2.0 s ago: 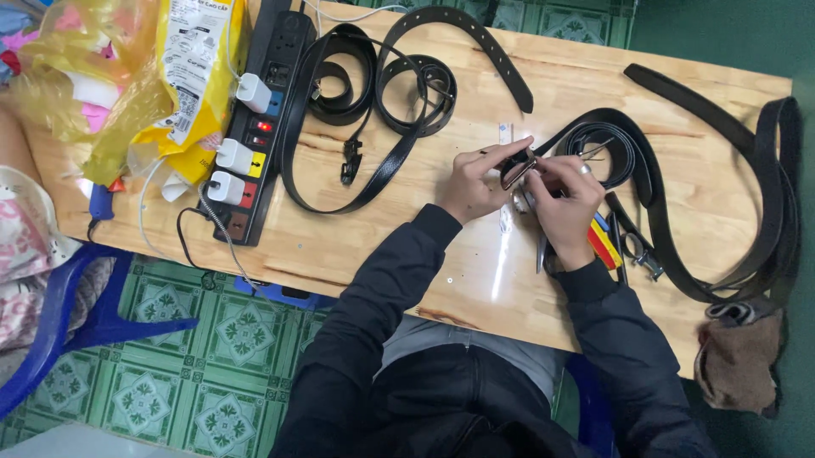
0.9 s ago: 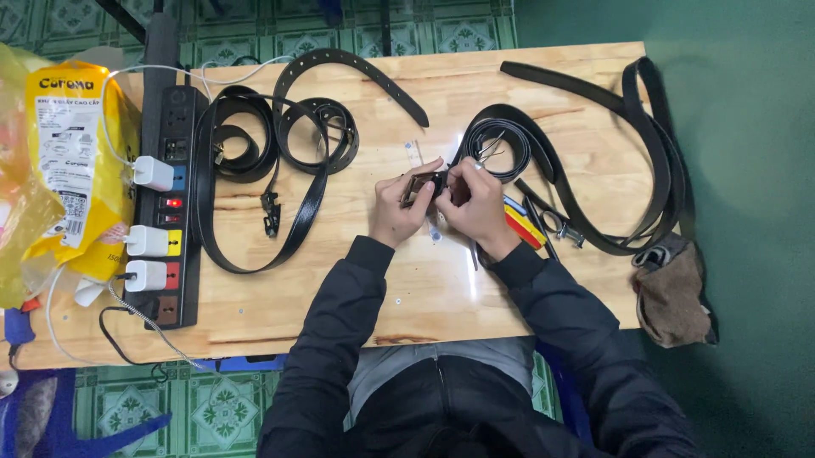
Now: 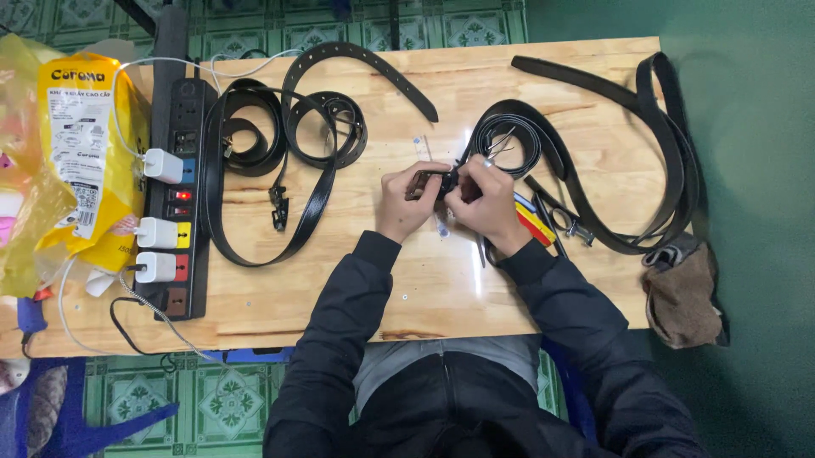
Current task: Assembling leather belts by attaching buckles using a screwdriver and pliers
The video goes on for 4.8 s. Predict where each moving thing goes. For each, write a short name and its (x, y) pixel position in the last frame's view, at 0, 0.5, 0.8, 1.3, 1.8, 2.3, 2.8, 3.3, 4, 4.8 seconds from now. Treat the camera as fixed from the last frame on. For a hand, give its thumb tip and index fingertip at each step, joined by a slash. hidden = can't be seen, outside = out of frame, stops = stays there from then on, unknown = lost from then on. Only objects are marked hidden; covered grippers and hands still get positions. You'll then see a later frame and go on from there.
long black leather belt with silver pin buckle: (563, 155) (564, 156) (565, 159) (565, 157) (562, 156) (564, 158) (568, 164) (543, 148) stops
left hand: (437, 173)/(451, 168) (426, 165)/(429, 167) (423, 162)/(429, 164) (429, 164)/(434, 160) (422, 164)/(430, 157) (406, 164)/(414, 144) (412, 158)/(412, 150) (366, 243)/(373, 240) (224, 402)/(234, 409) (230, 329)/(208, 314)
right hand: (458, 189)/(460, 182) (450, 174)/(445, 171) (449, 175)/(446, 171) (453, 172)/(449, 167) (452, 176)/(450, 170) (462, 172)/(462, 167) (558, 199)/(553, 193) (538, 202)/(538, 198) (534, 204)/(532, 198) (524, 200)/(524, 193)

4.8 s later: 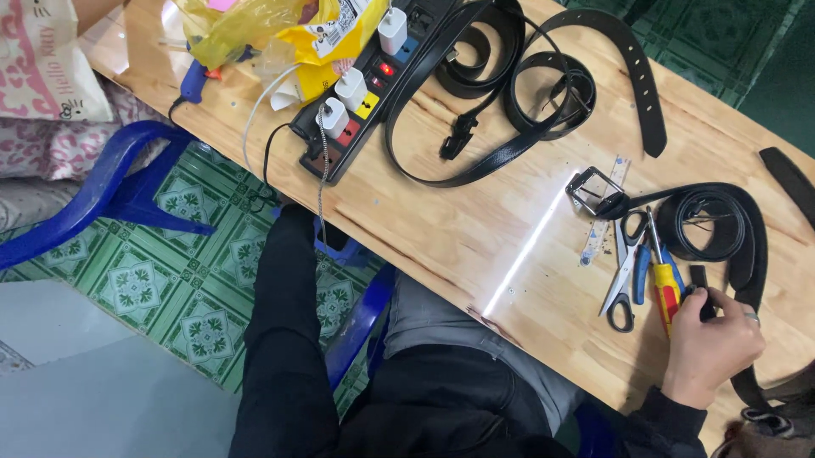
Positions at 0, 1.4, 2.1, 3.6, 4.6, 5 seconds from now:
left hand: (319, 210)/(309, 184) (315, 236)/(294, 209) (314, 213)/(286, 202) (319, 230)/(306, 214) (322, 224)/(301, 204) (322, 237)/(299, 223)

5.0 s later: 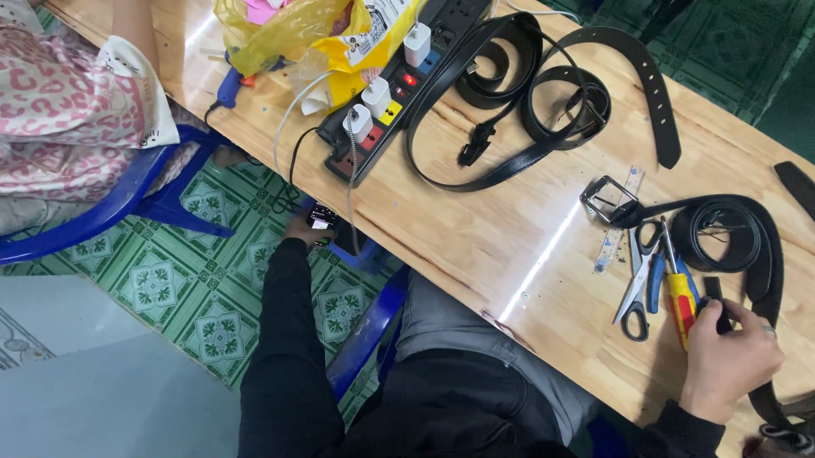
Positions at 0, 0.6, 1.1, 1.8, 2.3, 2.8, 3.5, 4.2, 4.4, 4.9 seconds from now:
long black leather belt with silver pin buckle: (769, 265) (769, 265) (769, 265) (769, 265) (769, 265) (762, 284) stops
left hand: (335, 235)/(313, 221) (309, 210)/(320, 206) (321, 232)/(312, 225) (331, 220)/(315, 200) (359, 244)/(364, 243) (627, 231)/(689, 193) (677, 243)/(673, 207) (675, 238)/(678, 210) (678, 239)/(681, 209) (670, 241)/(692, 203)
right hand: (720, 305)/(725, 301) (720, 305)/(725, 302) (724, 307)/(730, 302) (721, 305)/(728, 300) (809, 274)/outside (705, 234)/(725, 218) (729, 225)/(738, 213) (695, 232)/(699, 230) (695, 231)/(701, 226) (704, 227)/(710, 219)

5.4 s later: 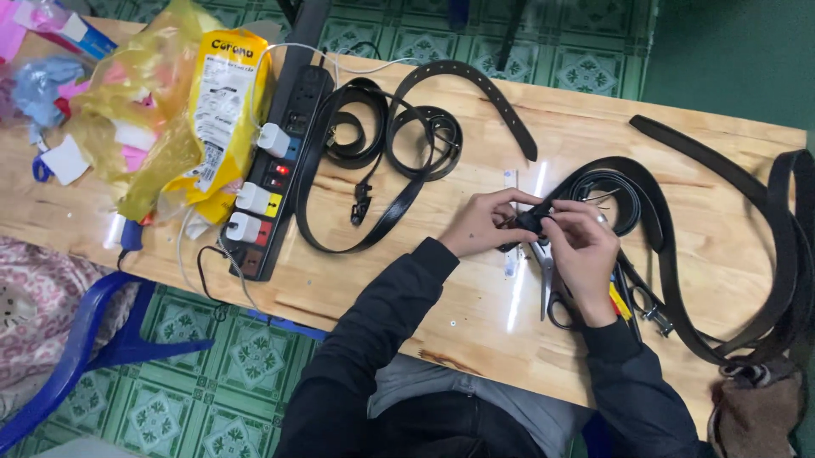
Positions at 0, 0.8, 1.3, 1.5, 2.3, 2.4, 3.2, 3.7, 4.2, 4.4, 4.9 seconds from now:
long black leather belt with silver pin buckle: (661, 223) (656, 218) (591, 170) (592, 168) (592, 169) (593, 168) (596, 171) (642, 211) (649, 217) stops
left hand: (534, 238)/(538, 201) (531, 244)/(530, 209) (530, 246)/(528, 214) (528, 247)/(529, 213) (527, 250)/(521, 217) (527, 248)/(518, 218) (529, 249)/(527, 218) (514, 239)/(530, 217) (519, 228)/(529, 214) (519, 228)/(527, 215) (522, 225)/(524, 219)

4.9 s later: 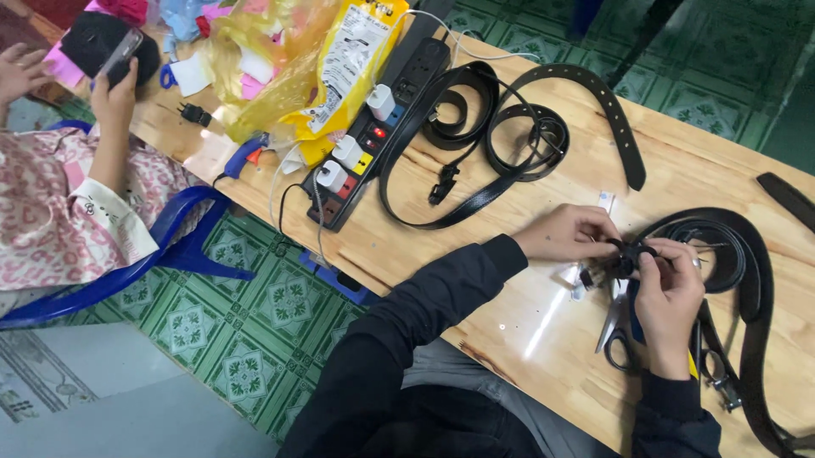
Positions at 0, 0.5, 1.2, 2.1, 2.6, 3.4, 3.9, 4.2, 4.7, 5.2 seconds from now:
long black leather belt with silver pin buckle: (758, 282) (784, 294) (793, 298) (810, 306) (804, 304) outside outside outside outside outside
yellow and red screwdriver: (691, 363) (691, 363) (691, 363) (691, 363) (690, 329) (704, 344) stops
left hand: (614, 251)/(618, 246) (602, 223)/(611, 198) (612, 221)/(622, 199) (636, 255)/(641, 232) (634, 230)/(635, 219) (623, 239)/(630, 221) (624, 243)/(632, 224) (611, 247)/(637, 227) (600, 250)/(628, 234) (602, 233)/(617, 205)
right hand: (649, 254)/(647, 254) (637, 255)/(644, 251) (643, 257)/(648, 249) (653, 259)/(649, 256) (716, 326)/(723, 324) (801, 398)/(806, 391) (740, 371)/(743, 372) (749, 369)/(748, 367) (646, 256)/(643, 221) (627, 254)/(643, 224)

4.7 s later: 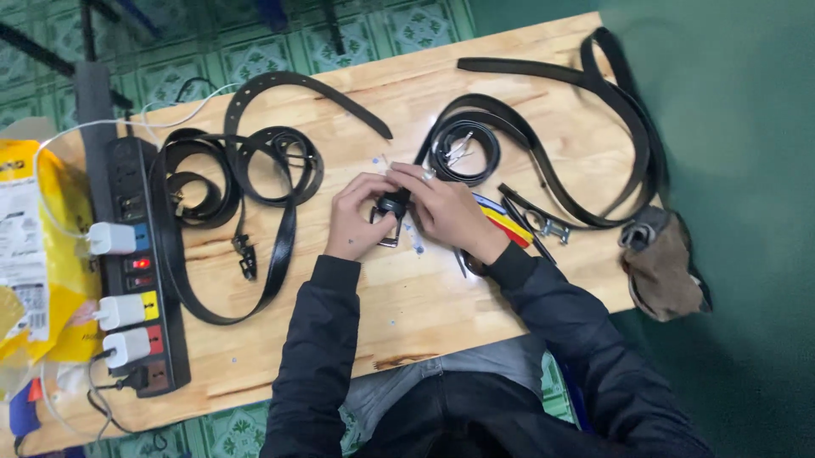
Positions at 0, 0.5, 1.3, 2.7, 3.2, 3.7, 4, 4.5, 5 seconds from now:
long black leather belt with silver pin buckle: (525, 132) (527, 132) (527, 128) (527, 127) (528, 127) (516, 127) (508, 132) (505, 133) (509, 138)
left hand: (394, 213)/(396, 188) (385, 198)/(375, 170) (410, 211)/(396, 172) (392, 186)/(398, 179) (390, 188)/(393, 176) (392, 184)/(387, 175) (396, 196)/(393, 187) (389, 192)/(384, 189) (393, 191)/(390, 177)
right hand: (417, 197)/(390, 177) (406, 205)/(394, 177) (411, 196)/(411, 178) (417, 191)/(416, 169) (407, 194)/(417, 167) (407, 189)/(417, 169) (405, 190)/(417, 174) (403, 195)/(413, 174) (422, 198)/(395, 169)

